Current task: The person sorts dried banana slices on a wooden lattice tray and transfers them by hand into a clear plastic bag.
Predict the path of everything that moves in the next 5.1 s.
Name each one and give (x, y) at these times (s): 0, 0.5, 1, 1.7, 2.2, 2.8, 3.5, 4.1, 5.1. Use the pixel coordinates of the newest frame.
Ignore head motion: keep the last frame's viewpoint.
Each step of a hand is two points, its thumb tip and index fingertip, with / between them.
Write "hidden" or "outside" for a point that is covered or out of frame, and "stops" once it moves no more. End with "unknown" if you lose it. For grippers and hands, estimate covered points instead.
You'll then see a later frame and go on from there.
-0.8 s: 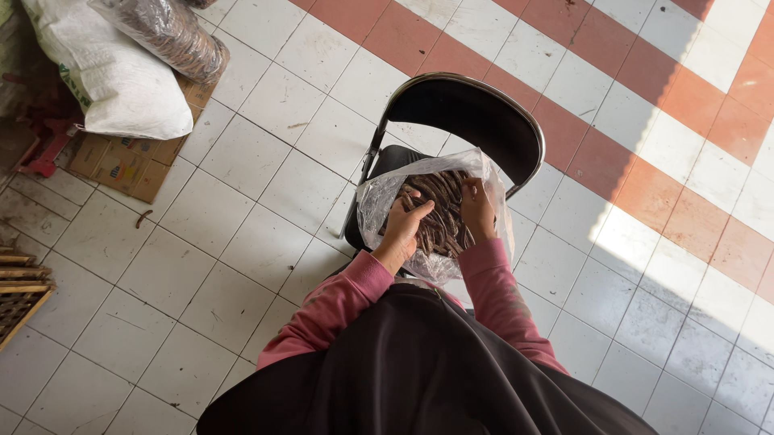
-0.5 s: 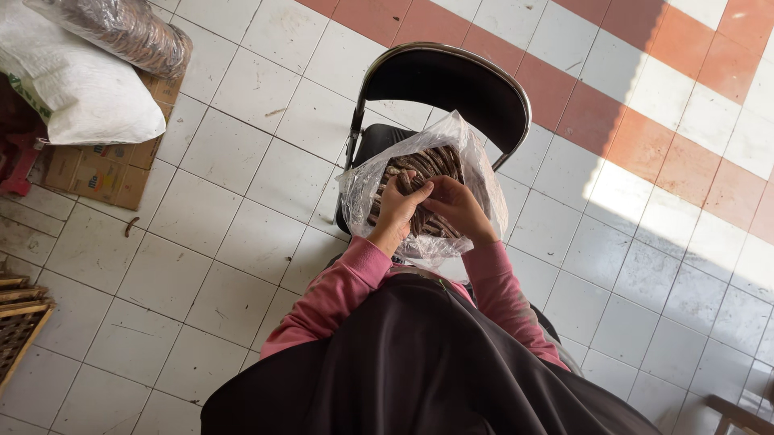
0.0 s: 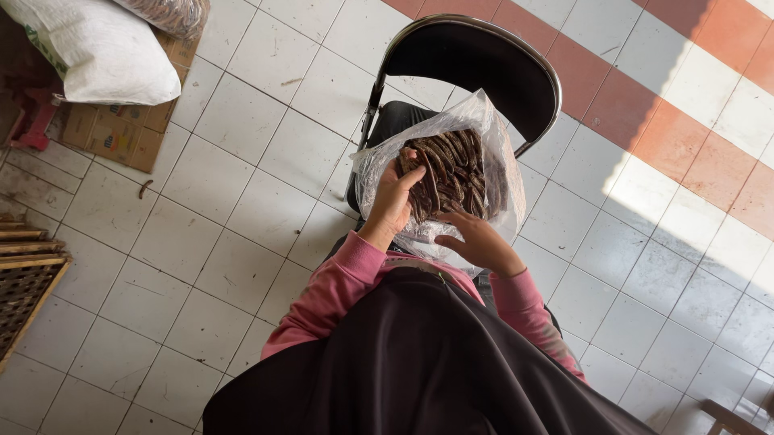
left hand: (420, 169)/(414, 155) (418, 171)/(409, 154) (419, 177)/(410, 157) (411, 173)/(399, 153) (435, 190)/(423, 166) (417, 176)/(404, 160) (407, 170)/(401, 153) (432, 188)/(420, 162) (416, 162)/(422, 143)
right hand: (438, 240)/(439, 218) (451, 250)/(433, 252) (452, 190)/(454, 178) (445, 231)/(432, 230) (446, 195)/(445, 186) (447, 229)/(435, 228) (445, 207)/(443, 200) (449, 197)/(447, 178) (428, 206)/(429, 178)

